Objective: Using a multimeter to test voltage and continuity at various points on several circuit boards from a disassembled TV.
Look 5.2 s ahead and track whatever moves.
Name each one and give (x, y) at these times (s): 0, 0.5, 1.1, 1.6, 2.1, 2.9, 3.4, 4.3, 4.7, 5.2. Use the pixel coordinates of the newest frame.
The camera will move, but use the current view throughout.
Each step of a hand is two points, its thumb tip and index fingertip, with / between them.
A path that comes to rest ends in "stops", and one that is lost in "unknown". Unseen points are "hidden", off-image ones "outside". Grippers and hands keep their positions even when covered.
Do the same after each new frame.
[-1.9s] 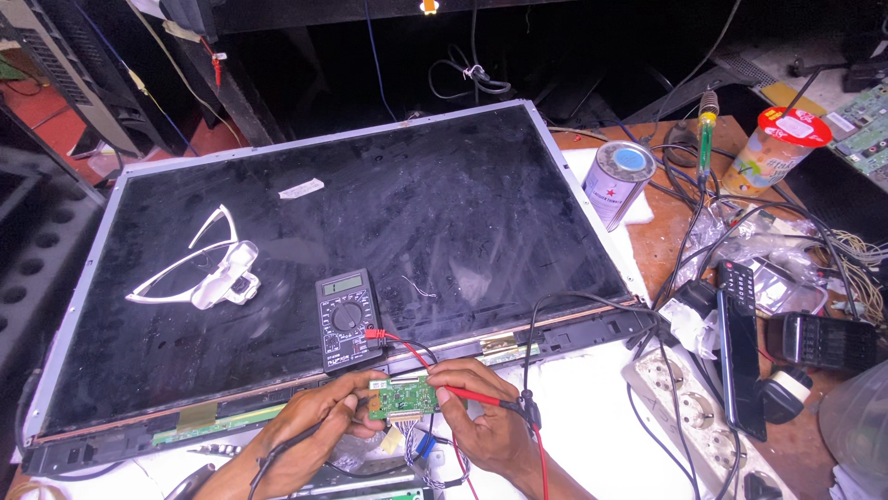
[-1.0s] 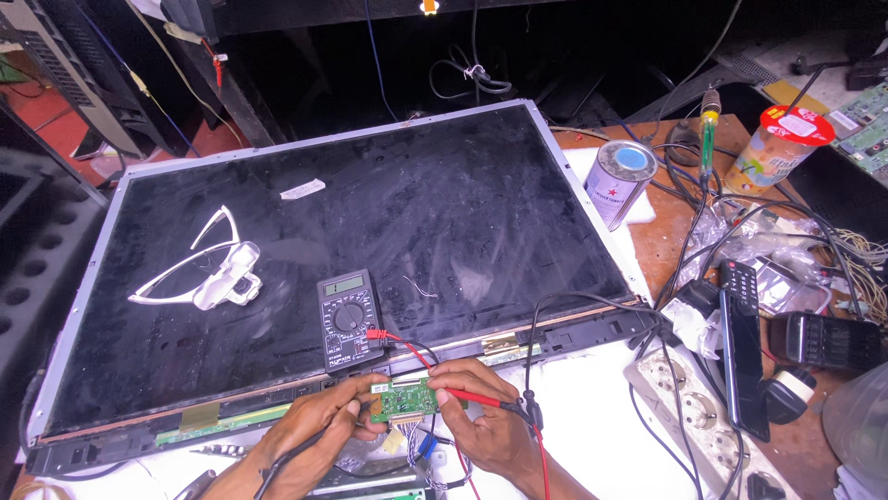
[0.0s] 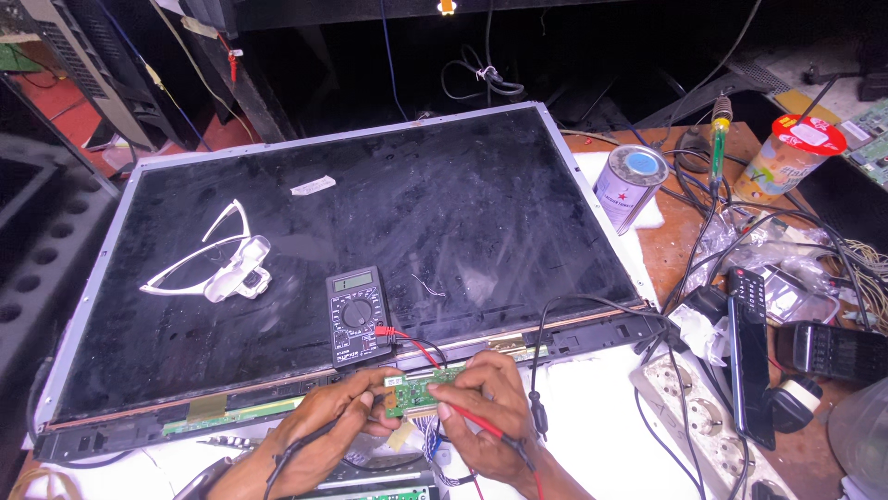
small green circuit board: (419, 393) (440, 391) (439, 392) (439, 391) (422, 387) (418, 393) stops
red multimeter probe: (479, 421) (472, 435) (471, 437) (470, 436) (501, 390) (495, 397) (494, 398) (482, 400) stops
black multimeter probe: (316, 433) (338, 438) (337, 441) (337, 440) (312, 432) (307, 428) (306, 435) (307, 432) (309, 439) (312, 445)
left hand: (372, 396)/(398, 371) (393, 401)/(421, 374) (392, 403)/(421, 378) (392, 403)/(420, 378) (368, 390)/(393, 365) (362, 394)/(393, 374) stops
right hand: (443, 405)/(431, 385) (430, 418)/(425, 414) (430, 421)/(424, 415) (432, 419)/(426, 413) (469, 380)/(463, 371) (463, 388)/(457, 385) (460, 389)/(455, 386) (450, 391)/(443, 389) stops

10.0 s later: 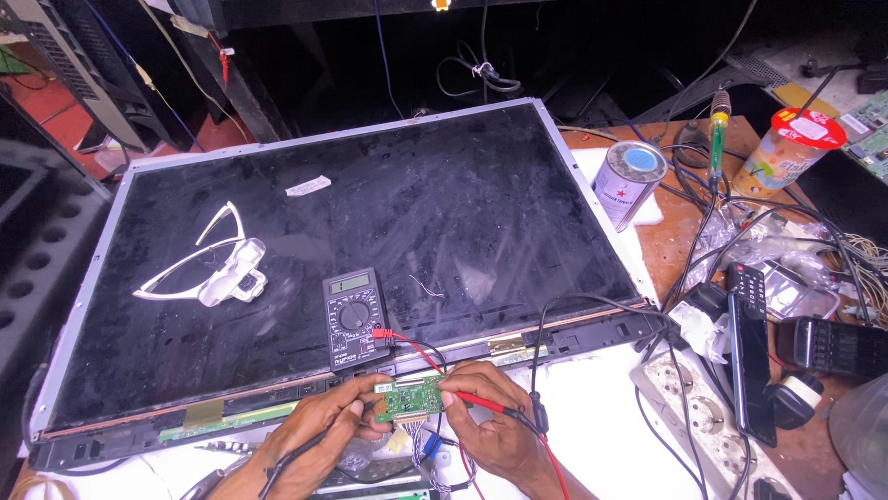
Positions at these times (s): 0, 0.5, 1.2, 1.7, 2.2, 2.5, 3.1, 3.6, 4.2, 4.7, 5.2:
small green circuit board: (412, 397) (416, 394) (478, 383) (468, 406) (466, 402) (466, 406) (449, 431) stops
red multimeter probe: (481, 401) (490, 398) (539, 359) (527, 365) (525, 364) (519, 363) (490, 382) stops
black multimeter probe: (308, 444) (305, 442) (293, 462) (398, 468) (404, 461) (383, 458) (360, 443) (365, 447) (365, 443) (359, 444) (350, 424)
white ribbon cable with blue tab: (431, 444) (431, 444) (431, 444) (430, 453) (427, 457) (429, 463) (414, 448) (412, 452) (409, 448) (408, 450) (411, 438)
left hand: (362, 403)/(387, 376) (358, 400)/(387, 374) (382, 401)/(409, 393) (430, 439)/(416, 445) (433, 448)/(415, 438) (428, 451)/(419, 450) (422, 436)/(407, 438) (425, 449)/(410, 439) (424, 445)/(404, 437) (422, 448)/(405, 442) (412, 435)/(408, 436)
right hand: (446, 394)/(441, 389) (462, 388)/(452, 372) (507, 350)/(507, 326) (487, 362)/(484, 336) (483, 364)/(480, 335) (475, 366)/(473, 338) (448, 390)/(439, 368) (443, 396)/(434, 372) stops

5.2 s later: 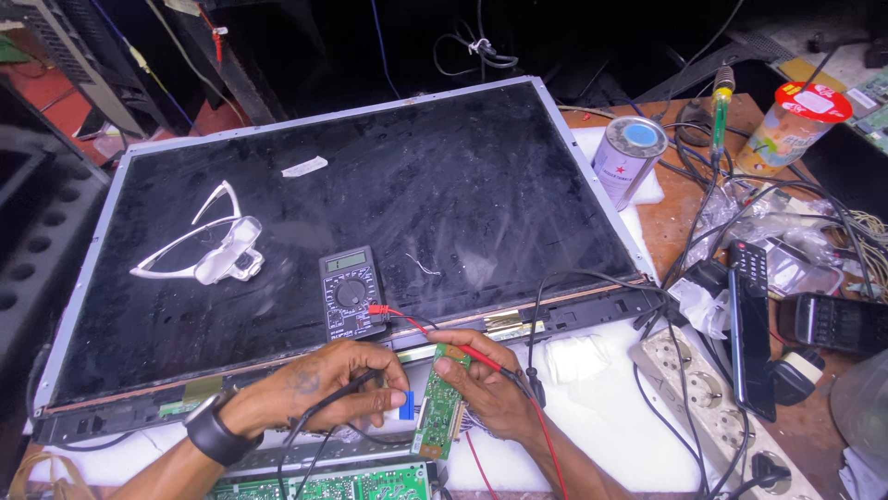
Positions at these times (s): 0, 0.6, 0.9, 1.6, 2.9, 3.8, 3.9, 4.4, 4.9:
black multimeter probe: (343, 392) (349, 397) (353, 400) (360, 405) (360, 407) (361, 400) (363, 398) (368, 402) (374, 403)
left hand: (405, 403)/(402, 404) (406, 401)/(404, 403) (407, 407)/(402, 407) (409, 410)/(409, 406) (409, 410)/(404, 409) (418, 408)/(416, 404) (419, 409)/(418, 401) (425, 421)/(418, 402) (428, 422)/(415, 407)

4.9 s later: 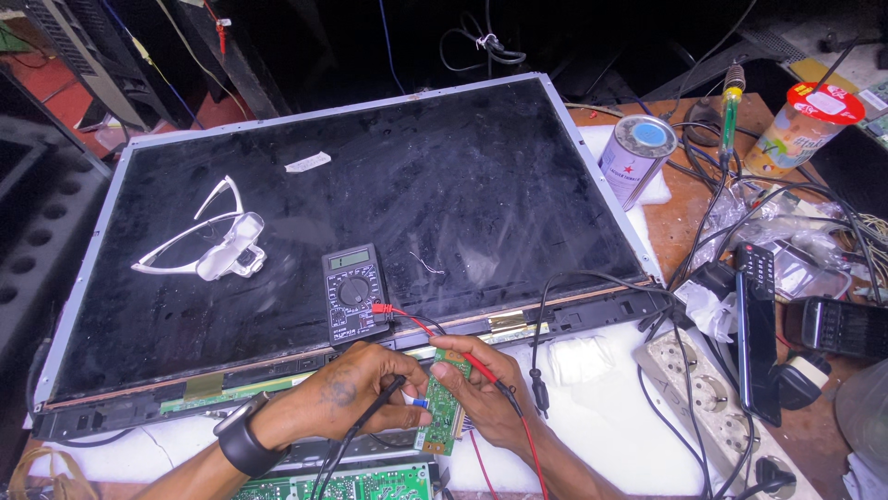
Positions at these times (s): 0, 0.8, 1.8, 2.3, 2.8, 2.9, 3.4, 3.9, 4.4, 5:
small green circuit board: (443, 404) (442, 399) (434, 412) (426, 402) (425, 391) (424, 389) (421, 379) (417, 374) stops
red multimeter probe: (480, 367) (490, 360) (484, 360) (491, 360) (472, 389) stops
black multimeter probe: (377, 403) (331, 373) (358, 383) (349, 380) (348, 385) (349, 383) (347, 387) (343, 384) (342, 380) (346, 386)
white ribbon cable with blue tab: (418, 403) (413, 406) (404, 426) (397, 420) (399, 411) (400, 409) (399, 401) stops
left hand: (432, 422)/(419, 407) (396, 339)/(425, 336) (417, 364)/(421, 378) (411, 351)/(413, 368) (403, 346)/(402, 362) (403, 344)/(400, 359) (397, 342)/(403, 349) (389, 335)/(398, 344) (388, 333)/(401, 339) (391, 341)/(401, 347)
right hand: (437, 368)/(430, 345) (441, 363)/(441, 337) (424, 389)/(443, 344) (466, 359)/(450, 332) (447, 386)/(434, 364) (440, 391)/(429, 378) (441, 389)/(434, 381) (440, 389)/(432, 384) (445, 392)/(438, 387) (443, 384)/(439, 381)

